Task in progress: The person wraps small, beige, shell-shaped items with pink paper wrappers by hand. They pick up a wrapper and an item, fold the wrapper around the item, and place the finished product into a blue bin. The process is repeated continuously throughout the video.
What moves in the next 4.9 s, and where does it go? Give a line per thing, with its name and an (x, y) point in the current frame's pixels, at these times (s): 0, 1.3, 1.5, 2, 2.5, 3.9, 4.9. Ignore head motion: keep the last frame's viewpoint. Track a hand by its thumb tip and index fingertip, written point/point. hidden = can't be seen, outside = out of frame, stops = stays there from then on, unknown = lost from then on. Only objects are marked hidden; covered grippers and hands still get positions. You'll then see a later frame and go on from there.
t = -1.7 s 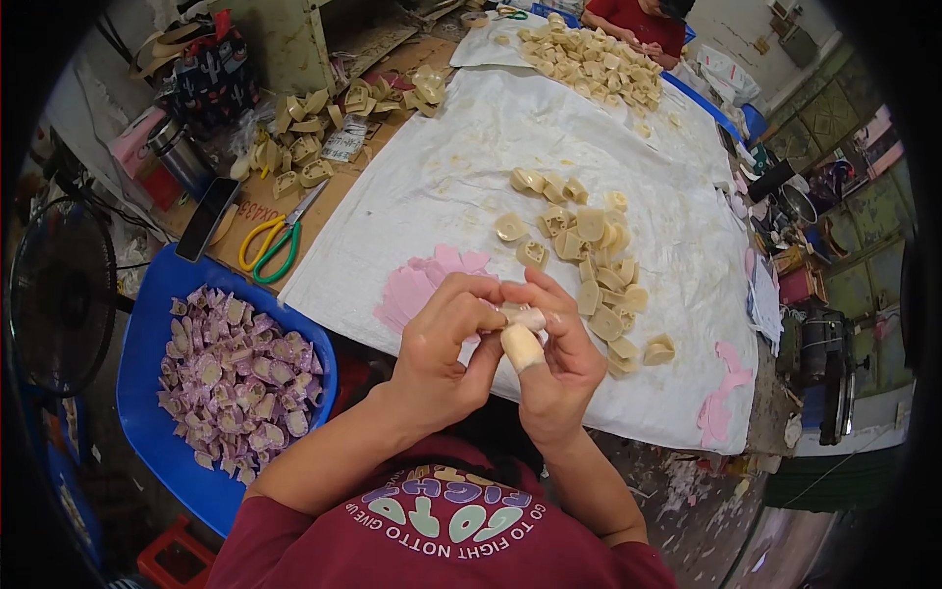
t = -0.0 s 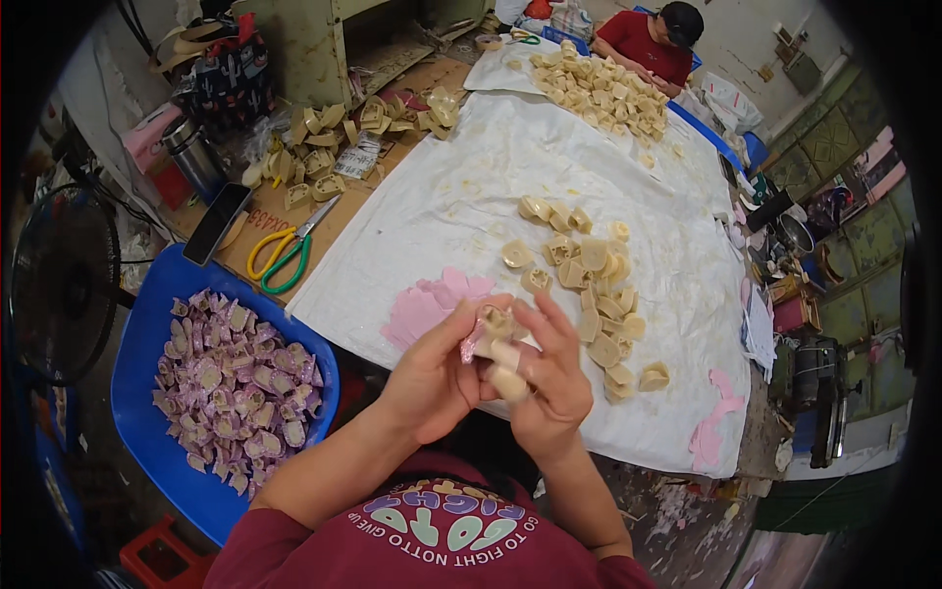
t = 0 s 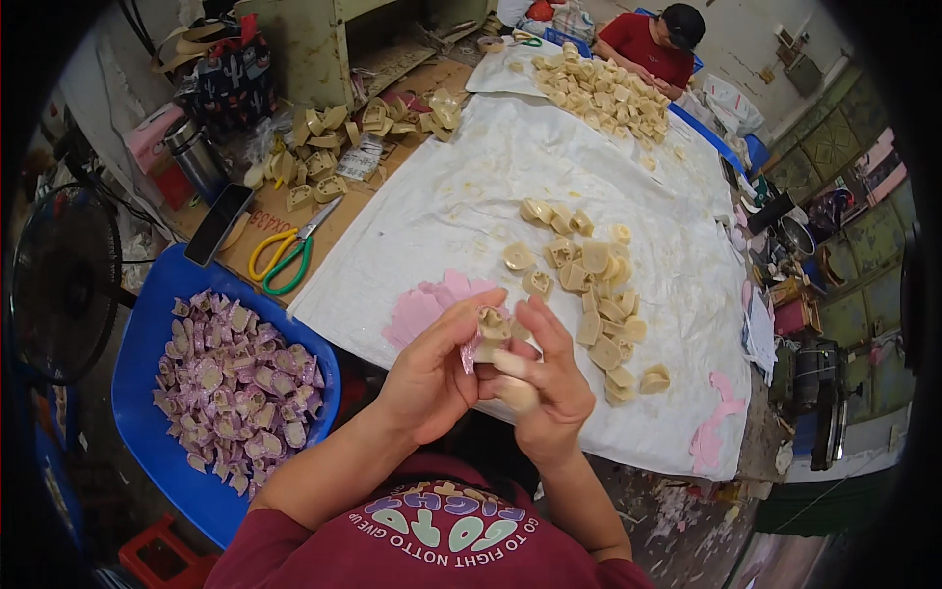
beige shell piece with pink wrapper: (487, 334) (482, 314) (487, 316) (502, 330) (500, 344) (508, 383) (536, 358)
left hand: (464, 313)/(503, 299) (498, 306)/(495, 265) (494, 303)/(495, 263) (502, 310)/(505, 272) (488, 329)/(494, 275) (483, 392)/(517, 348) (528, 376)/(531, 325)
right hand: (521, 369)/(521, 339) (500, 340)/(492, 301) (490, 344)/(489, 299) (490, 358)/(504, 299) (508, 361)/(507, 310) (533, 377)/(520, 362) (566, 353)/(554, 331)

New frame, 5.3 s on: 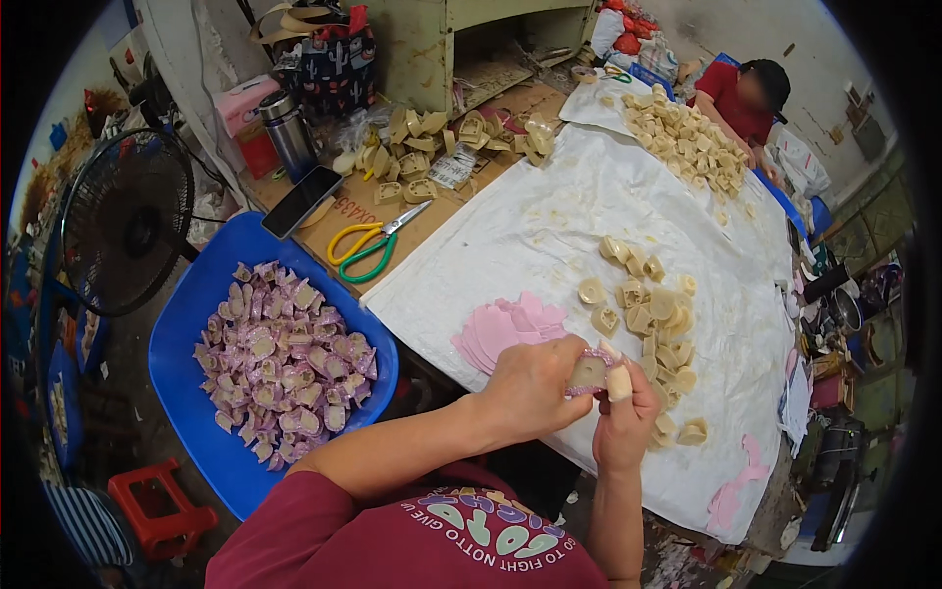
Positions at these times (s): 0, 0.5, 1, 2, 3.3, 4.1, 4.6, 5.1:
beige shell piece with pink wrapper: (590, 374) (584, 365) (588, 364) (562, 380) hidden hidden hidden hidden
pink paper wrapper: hidden hidden hidden hidden hidden (534, 339) (505, 338) (491, 316)
left hand: (585, 393)/(586, 351) (593, 382)/(580, 346) (587, 377)/(595, 341) (566, 350)/(581, 377) (293, 328)/(260, 309) (509, 345)/(518, 344) (502, 336)/(507, 361) (494, 304)/(511, 317)
right hand: (617, 371)/(606, 350) (606, 366)/(599, 340) (602, 378)/(587, 378) (561, 385)/(526, 394) (537, 378)/(547, 364) (558, 347)/(558, 335) (524, 333)/(521, 313) (582, 325)/(577, 305)

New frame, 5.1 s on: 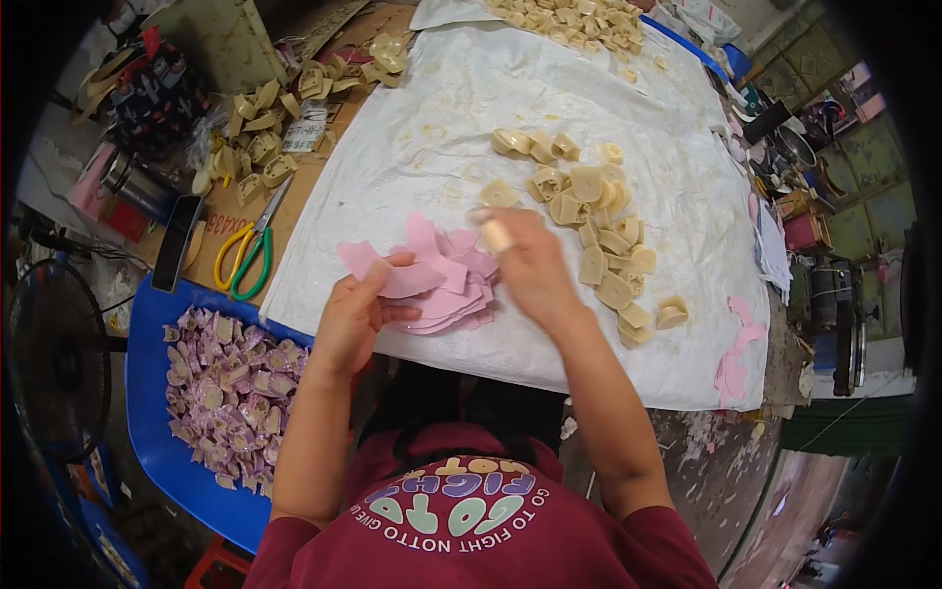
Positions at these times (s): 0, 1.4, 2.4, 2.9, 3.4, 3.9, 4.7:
beige shell piece: hidden (506, 276) (462, 336) (476, 317) (483, 337) (481, 330) (463, 325)
pink paper wrapper: (390, 272) (450, 281) (443, 291) (461, 301) (472, 322) stops
left hand: (384, 260)/(414, 263) (436, 267)/(477, 245) (408, 294)/(458, 247) (444, 302)/(468, 295) (463, 331)/(470, 318) (456, 311)/(481, 289) (447, 346)/(446, 324)
right hand: (496, 242)/(482, 222) (510, 299)/(504, 255) (485, 345)/(495, 315) (509, 338)/(508, 314) (509, 351)/(514, 332) (495, 337)/(500, 313) (489, 358)/(500, 281)

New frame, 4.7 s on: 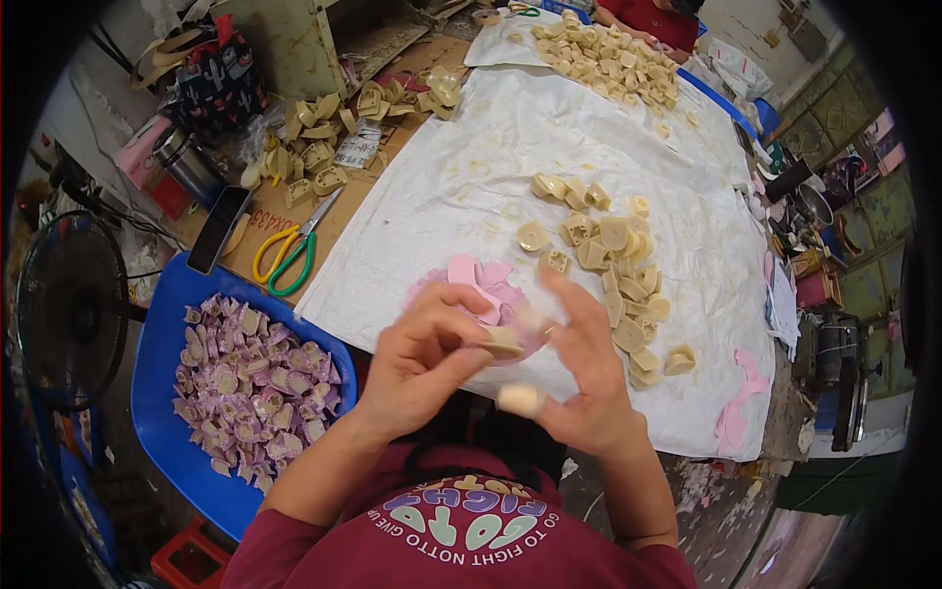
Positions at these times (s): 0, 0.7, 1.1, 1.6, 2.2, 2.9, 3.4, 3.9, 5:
beige shell piece: (499, 343) (528, 358) (522, 333) (521, 344) (503, 336) (514, 319) (516, 312) (501, 321) (516, 322)
pink paper wrapper: (509, 342) (538, 353) (522, 327) (521, 342) (503, 341) (504, 316) (516, 304) (501, 315) (516, 322)
left hand: (479, 362)/(482, 341) (505, 374)/(524, 361) (514, 346)/(514, 334) (520, 339)/(514, 325) (500, 334)/(496, 323) (485, 298)/(520, 286) (502, 277)/(496, 220) (496, 282)/(506, 236) (511, 340)/(501, 248)
right hand: (514, 378)/(534, 310) (558, 376)/(541, 347) (540, 355)/(544, 327) (536, 364)/(533, 329) (524, 337)/(517, 326) (526, 355)/(533, 318) (524, 328)/(526, 263) (521, 294)/(489, 270) (527, 349)/(521, 280)

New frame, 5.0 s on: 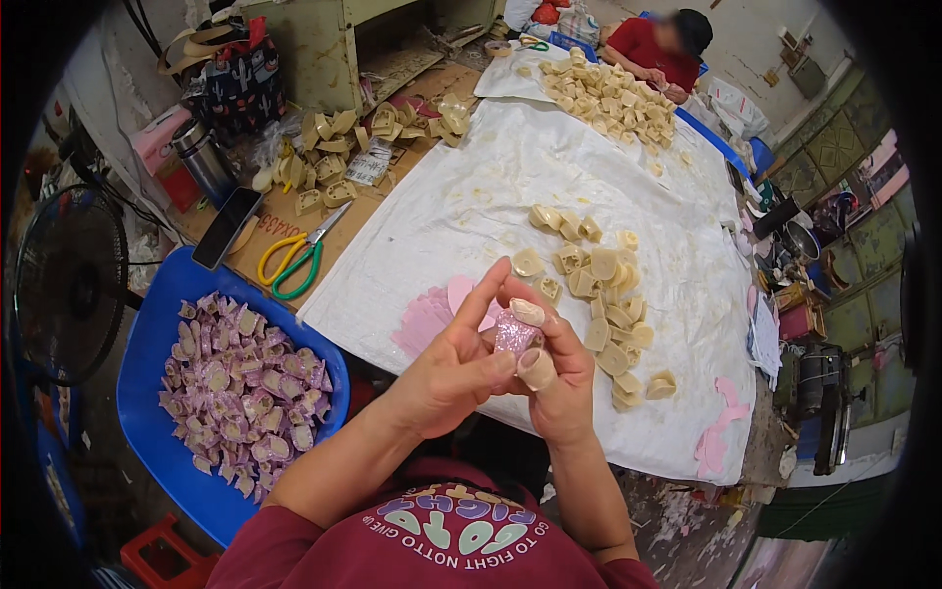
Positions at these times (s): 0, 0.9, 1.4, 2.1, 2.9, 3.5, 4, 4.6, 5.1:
beige shell piece: (514, 336) (514, 393) (531, 352) (526, 345) (500, 353) (382, 376) hidden hidden hidden
pink paper wrapper: (514, 336) (513, 387) (528, 352) (526, 342) (500, 353) (382, 376) hidden hidden hidden
pink paper wrapper: (461, 293) (461, 293) (461, 293) (461, 293) (461, 293) (461, 293) (461, 293) (461, 293) (490, 296)
left hand: (511, 349)/(503, 269) (478, 405)/(509, 363) (528, 373)/(516, 334) (538, 362)/(508, 331) (502, 310)/(521, 343) (383, 347)/(400, 349) (225, 370)/(212, 366) (197, 360)/(196, 359) (443, 363)/(452, 340)
right hand: (523, 360)/(520, 299) (536, 383)/(528, 361) (563, 336)/(549, 316) (545, 351)/(542, 311) (495, 372)/(516, 319) (452, 411)/(451, 364) (537, 413)/(536, 398) (484, 340)/(491, 324) (499, 336)/(511, 319)

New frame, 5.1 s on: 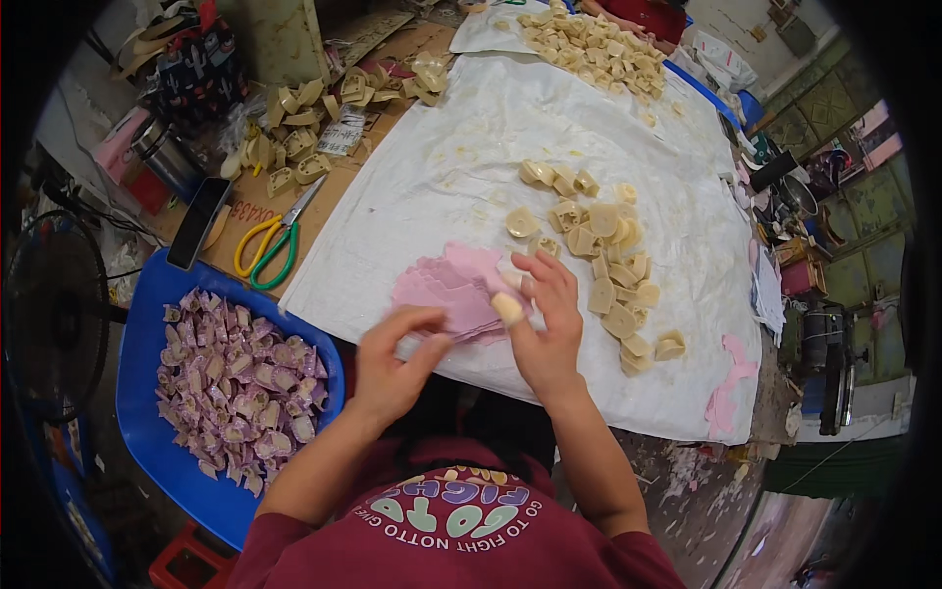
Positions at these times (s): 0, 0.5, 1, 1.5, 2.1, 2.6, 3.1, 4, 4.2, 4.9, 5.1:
pink paper wrapper: (483, 268) (476, 297) (471, 302) (515, 326) (501, 344) (414, 359) (404, 384) (507, 394) (515, 386) (500, 383) (525, 387)
beige shell piece: (546, 247) (546, 247) (558, 274) (499, 366) (481, 363) (496, 323) (553, 336) (511, 378) (508, 377) (501, 374) (518, 357)
left hand: (437, 340)/(445, 314) (451, 293)/(470, 288) (444, 292)/(471, 284) (461, 281)/(491, 264) (467, 291)/(511, 279) (455, 314)/(496, 294) (444, 310)/(484, 294) (446, 317)/(496, 289) (450, 323)/(501, 290) (444, 328)/(498, 294) (483, 330)/(512, 308)
right hand: (496, 305)/(507, 285) (549, 270)/(564, 241) (554, 284)/(573, 266) (492, 384)/(518, 342) (485, 377)/(486, 330) (530, 327)/(517, 282) (571, 347)/(552, 286) (514, 389)/(538, 361) (514, 387)/(535, 360) (509, 380)/(533, 361) (524, 372)/(546, 349)

